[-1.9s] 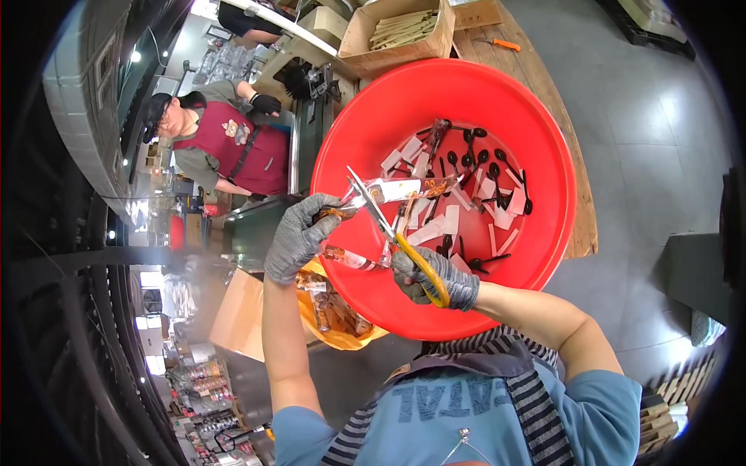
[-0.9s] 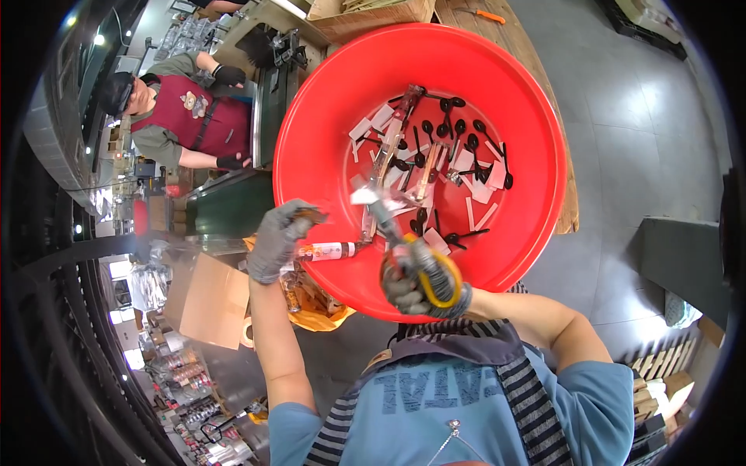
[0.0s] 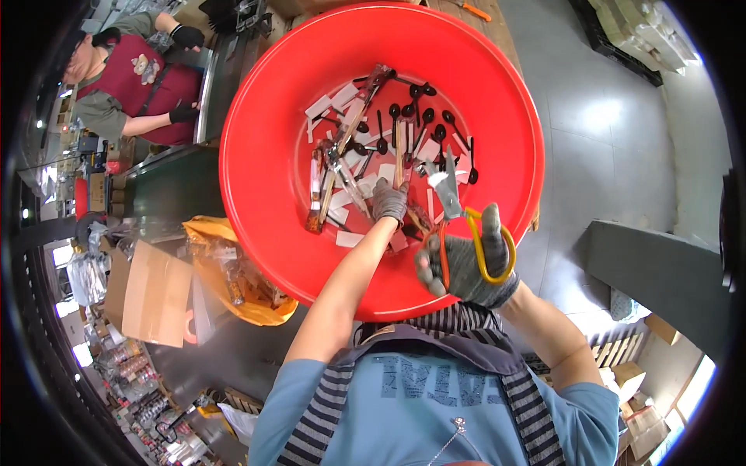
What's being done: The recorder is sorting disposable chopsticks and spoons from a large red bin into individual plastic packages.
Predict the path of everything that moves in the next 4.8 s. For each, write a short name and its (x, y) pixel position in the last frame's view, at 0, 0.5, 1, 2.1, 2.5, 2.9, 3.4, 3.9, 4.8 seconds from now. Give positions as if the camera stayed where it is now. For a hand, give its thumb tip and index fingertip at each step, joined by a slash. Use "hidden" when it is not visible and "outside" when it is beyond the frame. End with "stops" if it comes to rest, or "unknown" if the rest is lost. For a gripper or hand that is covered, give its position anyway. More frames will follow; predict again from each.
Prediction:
yellow and orange handled scissors: (457, 216) (484, 181) (398, 189) (401, 200) (407, 194) (326, 113) (321, 134) (345, 129) (357, 166)
long clear cutlery packet strip: (399, 177) (345, 144) (146, 117) (155, 97) (154, 133) (200, 138) (261, 150) (261, 154) (276, 167)
left hand: (402, 186)/(383, 183) (335, 133)/(343, 116) (165, 94)/(156, 72) (127, 67)/(136, 63) (84, 91)/(100, 81) (87, 98)/(111, 81) (250, 151)/(259, 130) (271, 156)/(274, 134) (279, 186)/(273, 169)
right hand: (497, 209)/(434, 250) (504, 195)/(462, 212) (425, 202)/(394, 228) (399, 220)/(388, 228) (403, 213)/(395, 224) (310, 162)/(312, 125) (305, 190)/(311, 177) (320, 182)/(329, 165) (346, 188)/(342, 194)

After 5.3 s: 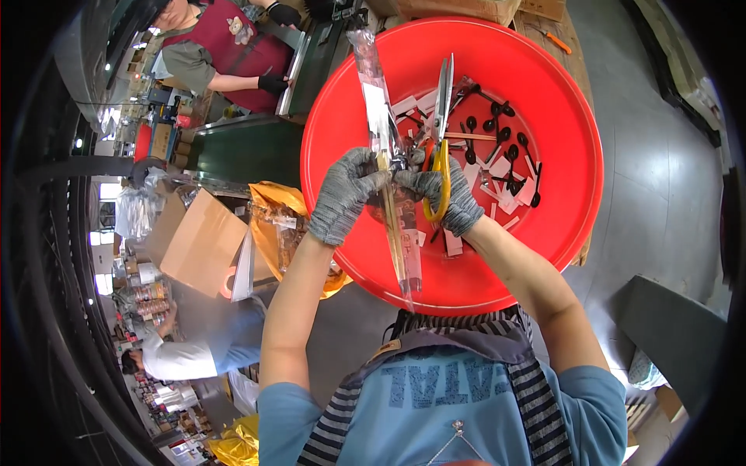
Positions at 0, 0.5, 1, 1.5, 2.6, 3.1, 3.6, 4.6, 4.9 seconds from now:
yellow and orange handled scissors: (439, 140) (422, 194) (419, 192) (480, 137) (425, 134) (413, 192) (500, 184) (434, 216) (420, 216)
long clear cutlery packet strip: (386, 163) (352, 149) (363, 145) (335, 176) (365, 177) (345, 199) (287, 221) hidden hidden
orange printed chopstick packet: (382, 196) (382, 196) (382, 196) (382, 196) (382, 196) (382, 196) (382, 196) (387, 117) (406, 104)
left hand: (387, 176)/(385, 163) (349, 176)/(348, 157) (357, 178)/(357, 162) (330, 198)/(331, 184) (347, 186)/(358, 176) (302, 179)/(301, 167) (282, 226)/(263, 223) (360, 149)/(361, 143) (375, 169)/(378, 132)
right hand: (397, 176)/(407, 166) (410, 215)/(425, 190) (411, 217)/(430, 204) (472, 151)/(467, 166) (389, 172)/(403, 159) (397, 241)/(405, 224) (482, 209)/(488, 205) (438, 222)/(427, 231) (425, 218)/(412, 227)

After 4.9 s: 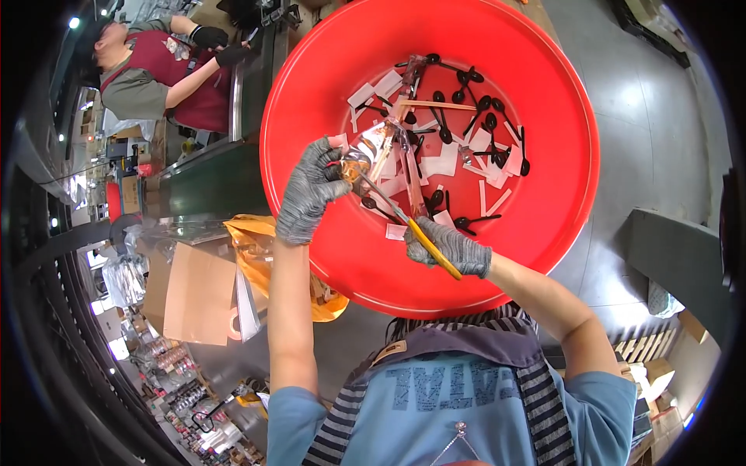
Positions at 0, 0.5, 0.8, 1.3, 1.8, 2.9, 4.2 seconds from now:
yellow and orange handled scissors: (409, 221) (436, 218) (493, 192) (516, 162) (389, 48) (413, 139) (420, 202)
orange printed chopstick packet: (367, 154) (374, 197) (386, 180) hidden hidden hidden hidden
orange printed cutlery packet strip: hidden hidden hidden (409, 131) (403, 111) (341, 181) (343, 241)
left hand: (347, 187)/(340, 143) (354, 229)/(353, 192) (416, 206)/(400, 200) (368, 162)/(370, 141) (396, 180)/(308, 89) (258, 149)/(282, 124) (275, 200)/(277, 204)
right hand: (416, 223)/(403, 234) (432, 240)/(430, 241) (493, 199)/(469, 212) (483, 178)/(500, 155) (400, 113)/(388, 67) (407, 171)/(411, 137) (411, 248)/(416, 227)

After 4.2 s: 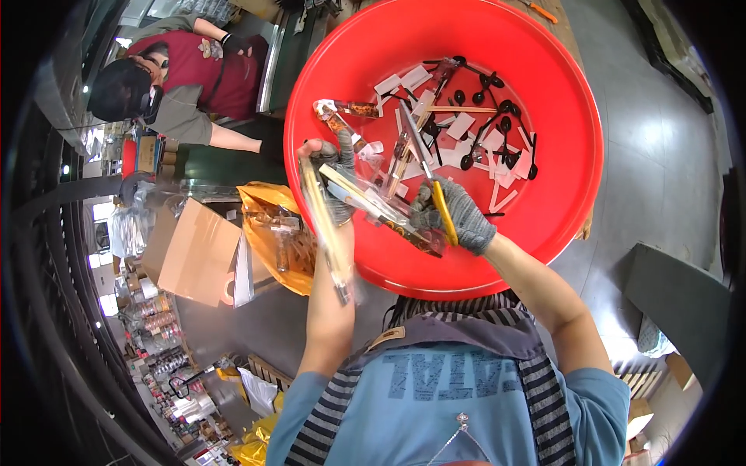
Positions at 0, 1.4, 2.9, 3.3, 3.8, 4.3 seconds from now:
yellow and orange handled scissors: (431, 178) (510, 178) (452, 190) (460, 192) (488, 148) (532, 90)
orange printed cutlery packet strip: (356, 200) (261, 206) hidden hidden hidden hidden
orange printed cutlery packet strip: (356, 137) (356, 137) (415, 150) (409, 160) (414, 156) (428, 154)
left hand: (301, 154)/(303, 155) (241, 221)/(230, 214) (411, 174)/(409, 153) (409, 180)/(410, 171) (415, 172)/(417, 160) (412, 185)/(415, 173)
right hand: (416, 219)/(424, 201) (486, 195)/(492, 194) (442, 211)/(465, 209) (470, 195)/(460, 218) (466, 164)/(472, 165) (492, 108)/(510, 101)

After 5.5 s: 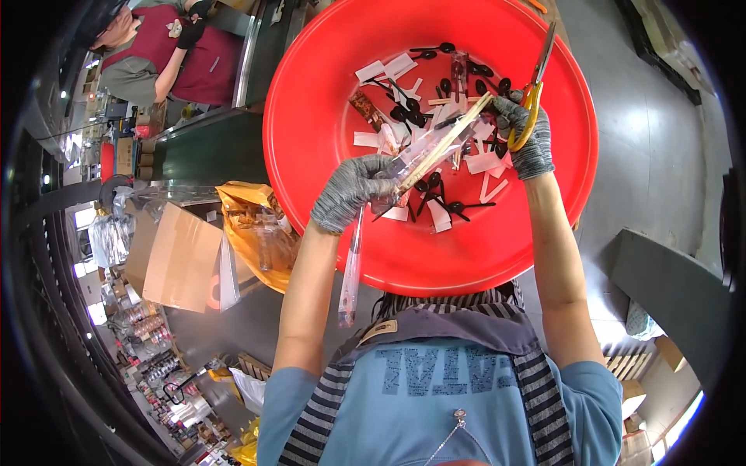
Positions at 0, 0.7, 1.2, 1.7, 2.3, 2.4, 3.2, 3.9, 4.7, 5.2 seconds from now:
yellow and orange handled scissors: (534, 87) (519, 111) (436, 145) (439, 132) (452, 164) (432, 169) (479, 129) (397, 211) (406, 204) (458, 180)
orange printed cutlery packet strip: (396, 181) (370, 178) (357, 163) (373, 161) (251, 243) (268, 251) hidden hidden hidden hidden
long printed strip of cutlery packets: hidden hidden hidden (408, 177) (408, 177) (400, 174) (322, 133) (301, 139) (317, 176) (322, 181)
left hand: (391, 188)/(400, 173) (352, 188)/(359, 169) (359, 174)/(355, 159) (381, 182)/(381, 172) (268, 255)/(246, 253) (278, 257)/(243, 254) (293, 121)/(316, 104) (248, 134)/(270, 110) (284, 165)/(291, 174) (285, 174)/(297, 163)
right hand: (500, 101)/(511, 99) (510, 134)/(523, 117) (443, 165)/(452, 154) (434, 153)/(443, 143) (449, 180)/(458, 174) (436, 182)/(445, 179) (454, 152)/(444, 159) (407, 226)/(387, 243) (419, 210)/(412, 231) (461, 185)/(450, 207)

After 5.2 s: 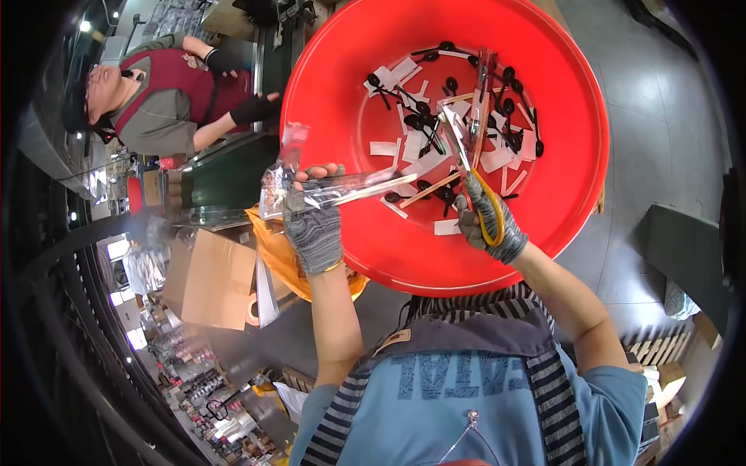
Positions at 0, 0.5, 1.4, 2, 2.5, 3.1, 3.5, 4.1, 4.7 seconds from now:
yellow and orange handled scissors: (469, 175) (428, 233) (449, 226) (439, 222) (440, 207) (442, 222) (491, 215) (461, 243) (463, 248)
long printed strip of cutlery packets: (326, 190) (342, 165) (314, 195) (322, 198) (310, 192) (298, 192) (320, 191) (305, 198) (310, 196)
left hand: (295, 187)/(304, 176) (377, 185)/(363, 163) (296, 205)/(303, 189) (301, 200)/(313, 195) (310, 191)/(321, 190) (261, 199)/(267, 189) (286, 189)/(293, 181) (265, 194)/(269, 186) (276, 183)/(289, 181)
right hand: (473, 180)/(465, 203) (420, 264)/(432, 246) (447, 252)/(440, 249) (437, 241)/(437, 252) (442, 225)/(435, 242) (433, 246)/(447, 247) (488, 239)/(491, 242) (459, 282)/(466, 246) (469, 290)/(473, 256)

